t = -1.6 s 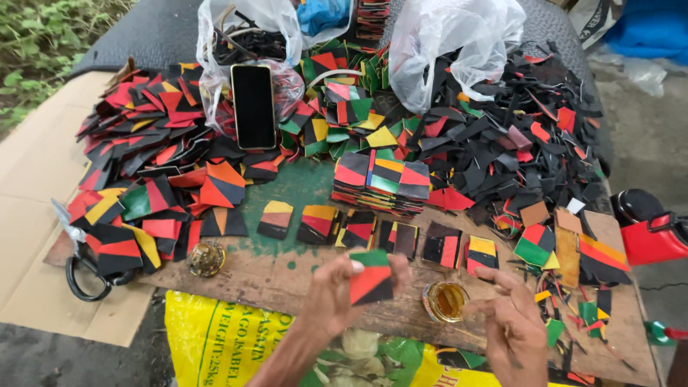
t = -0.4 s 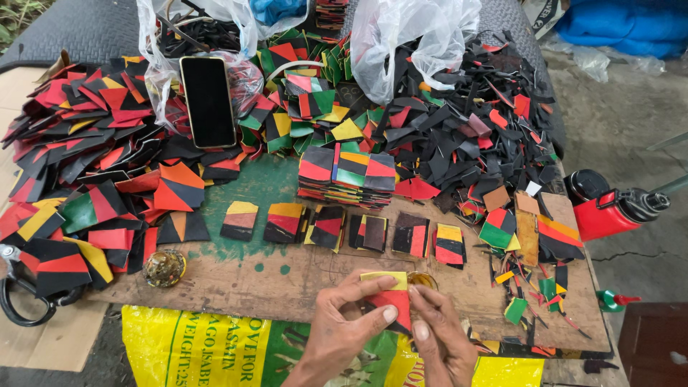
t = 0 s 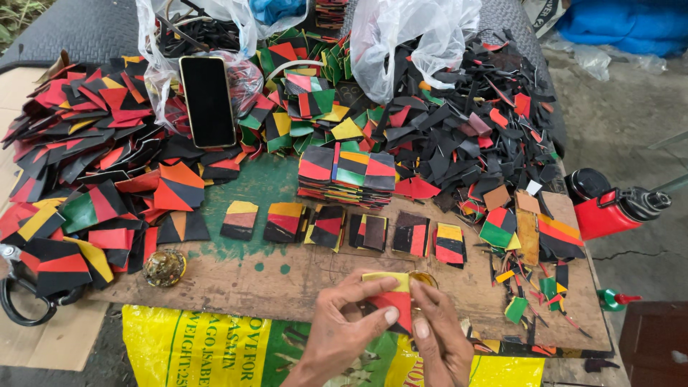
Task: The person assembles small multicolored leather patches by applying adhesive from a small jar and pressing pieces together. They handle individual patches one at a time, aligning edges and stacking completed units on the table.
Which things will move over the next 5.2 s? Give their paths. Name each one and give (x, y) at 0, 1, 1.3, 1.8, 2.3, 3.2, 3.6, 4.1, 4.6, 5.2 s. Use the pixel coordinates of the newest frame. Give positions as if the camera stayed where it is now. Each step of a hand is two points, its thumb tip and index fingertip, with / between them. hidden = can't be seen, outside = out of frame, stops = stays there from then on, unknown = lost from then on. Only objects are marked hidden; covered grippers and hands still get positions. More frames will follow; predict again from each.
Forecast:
yellow, red and black leather patch: (388, 300) (378, 288) (381, 288) (366, 267) (363, 272) (364, 285) (365, 287) (379, 295) (381, 296) (371, 287)
left hand: (394, 316)/(396, 284) (389, 305)/(386, 270) (393, 307)/(388, 271) (376, 283)/(364, 247) (359, 281)/(338, 243) (372, 299)/(370, 275) (379, 302)/(377, 270) (394, 313)/(391, 276) (394, 314)/(392, 279) (384, 303)/(382, 271)
right hand: (419, 322)/(416, 289) (423, 330)/(416, 288) (421, 323)/(408, 284) (444, 315)/(426, 300) (451, 305)/(426, 285) (450, 306)/(440, 306) (451, 310)/(435, 312) (402, 324)/(407, 275) (406, 321)/(408, 277) (402, 331)/(399, 291)

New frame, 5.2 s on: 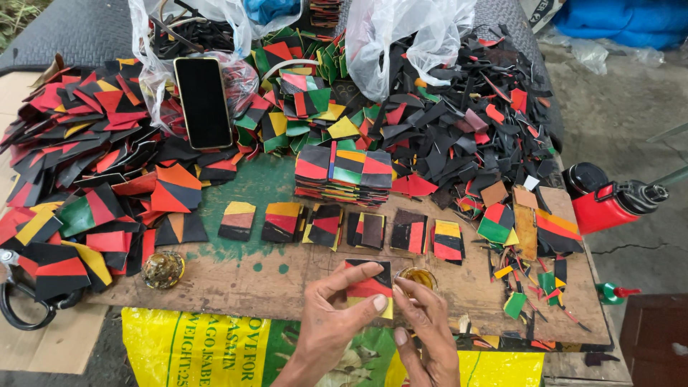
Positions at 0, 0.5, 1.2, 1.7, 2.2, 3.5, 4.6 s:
yellow, red and black leather patch: (369, 287) (364, 285) (364, 285) (359, 280) (250, 212) (244, 209) (254, 209)
left hand: (382, 302)/(379, 271) (379, 299)/(374, 266) (379, 299)/(372, 266) (374, 293)/(367, 260) (254, 216)/(256, 195) (248, 212)/(250, 183) (254, 208)/(255, 183)
right hand: (399, 330)/(397, 290) (412, 331)/(398, 305) (408, 331)/(394, 298) (409, 337)/(390, 306) (458, 302)/(436, 289) stops

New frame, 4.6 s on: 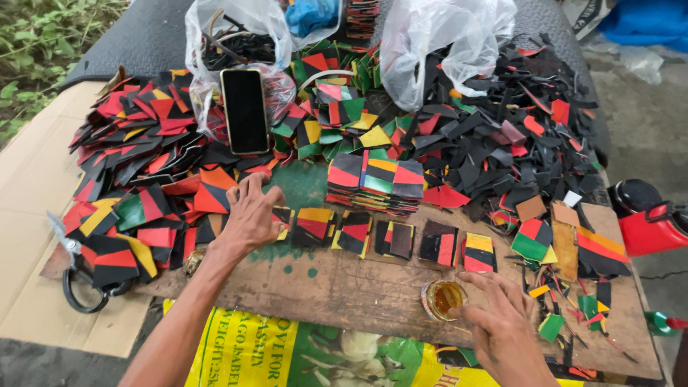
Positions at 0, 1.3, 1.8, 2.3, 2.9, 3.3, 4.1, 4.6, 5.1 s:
yellow, red and black leather patch: (279, 224) (267, 232) stops
black leather patch with red wedge: (409, 178) (420, 173) (397, 215) (395, 321) (400, 326) (399, 327) (376, 310) (375, 309) (382, 311)
left hand: (279, 224)/(280, 200) (406, 190)/(410, 155) (389, 220)/(387, 213) (398, 332)/(398, 311) (409, 340)/(410, 306) (410, 343)/(409, 307) (391, 323)/(387, 287) (390, 322)/(383, 286) (395, 326)/(388, 290)
right hand: (480, 326)/(458, 318) (475, 323)/(461, 317) (490, 343)/(467, 315) (441, 341)/(442, 310) (431, 339)/(432, 305) (430, 344)/(431, 303) (414, 363)/(413, 334) (421, 374)/(415, 348) (440, 367)/(413, 325)

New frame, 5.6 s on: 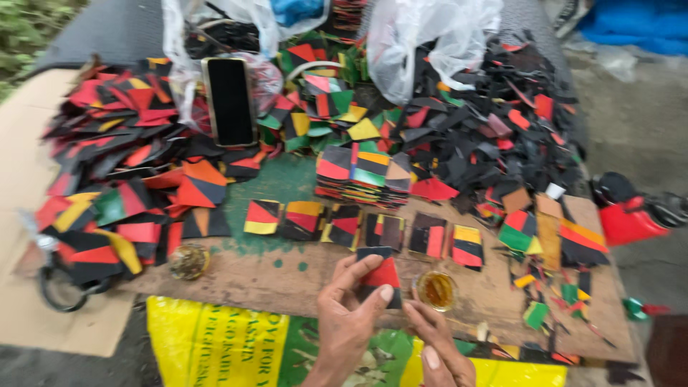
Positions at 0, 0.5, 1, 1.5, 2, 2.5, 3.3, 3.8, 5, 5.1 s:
black leather patch with red wedge: (378, 276) (258, 203) (269, 213) (273, 209) (269, 213) stops
half red, half black leather patch: (334, 163) (334, 163) (334, 163) (334, 163) (346, 159) (348, 154) (397, 283) (420, 297) (394, 278) (399, 283)
left hand: (391, 289)/(382, 259) (265, 208)/(260, 190) (269, 216)/(265, 199) (273, 220)/(270, 212) (341, 174)/(342, 136) (335, 163)/(346, 117) (392, 286)/(392, 267) (421, 316)/(420, 283) (399, 293)/(395, 265) (403, 297)/(399, 268)
right hand: (430, 348)/(411, 313) (479, 315)/(454, 297) (478, 310)/(455, 302) (482, 311)/(461, 299) (476, 311)/(461, 303) (473, 308)/(460, 300) (446, 313)/(445, 286) (440, 316)/(442, 284) (436, 334)/(425, 312) (433, 330)/(433, 294)

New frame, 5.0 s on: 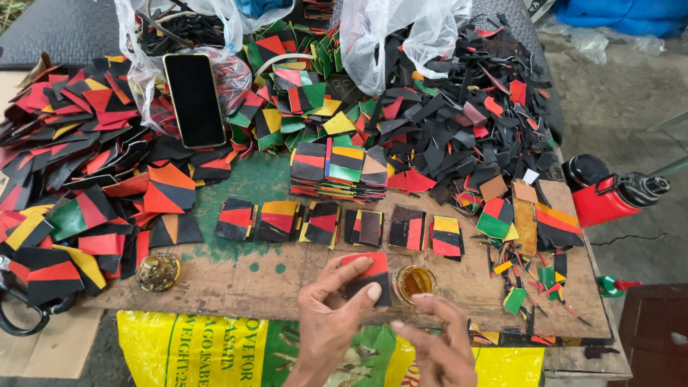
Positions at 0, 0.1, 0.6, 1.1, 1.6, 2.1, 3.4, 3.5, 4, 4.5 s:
half red, half black leather patch: (367, 279) (371, 285) (366, 286) (344, 282) (208, 263) (173, 240) (304, 277) stops
left hand: (376, 292)/(372, 263) (380, 295)/(376, 266) (374, 297)/(369, 268) (353, 289)/(343, 264) (212, 266)/(207, 247) (176, 246)/(167, 228) (305, 274)/(306, 256) (306, 276)/(306, 256) (311, 269)/(307, 245) (342, 166)/(337, 132)
right hand: (415, 330)/(403, 309) (413, 326)/(411, 290) (399, 327)/(396, 290) (393, 343)/(381, 308) (416, 321)/(411, 298) (426, 319)/(423, 294) (463, 308)/(442, 299) (462, 308)/(441, 299) (460, 306)/(436, 298) (458, 304)/(441, 300)

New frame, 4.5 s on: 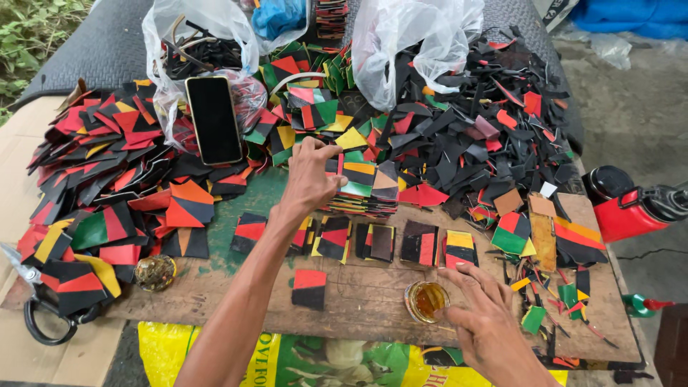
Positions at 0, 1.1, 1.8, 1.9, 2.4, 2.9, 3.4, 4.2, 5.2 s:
thin red and blue leather strip: (340, 172) (333, 192) (365, 303) (368, 306) (389, 307) (393, 306) (392, 303) (383, 292) (374, 288)
left hand: (344, 182)/(338, 149) (334, 193)/(328, 177) (357, 298)/(354, 298) (360, 302)/(360, 300) (383, 324)/(386, 299) (390, 324)/(391, 294) (388, 324)/(389, 292) (379, 310)/(379, 277) (376, 306)/(373, 284)
right hand: (461, 325)/(443, 320) (464, 326)/(442, 318) (437, 335)/(421, 314) (433, 332)/(418, 313) (408, 333)/(406, 292) (410, 338)/(401, 295) (407, 344)/(399, 301) (416, 346)/(404, 318) (458, 330)/(443, 319)

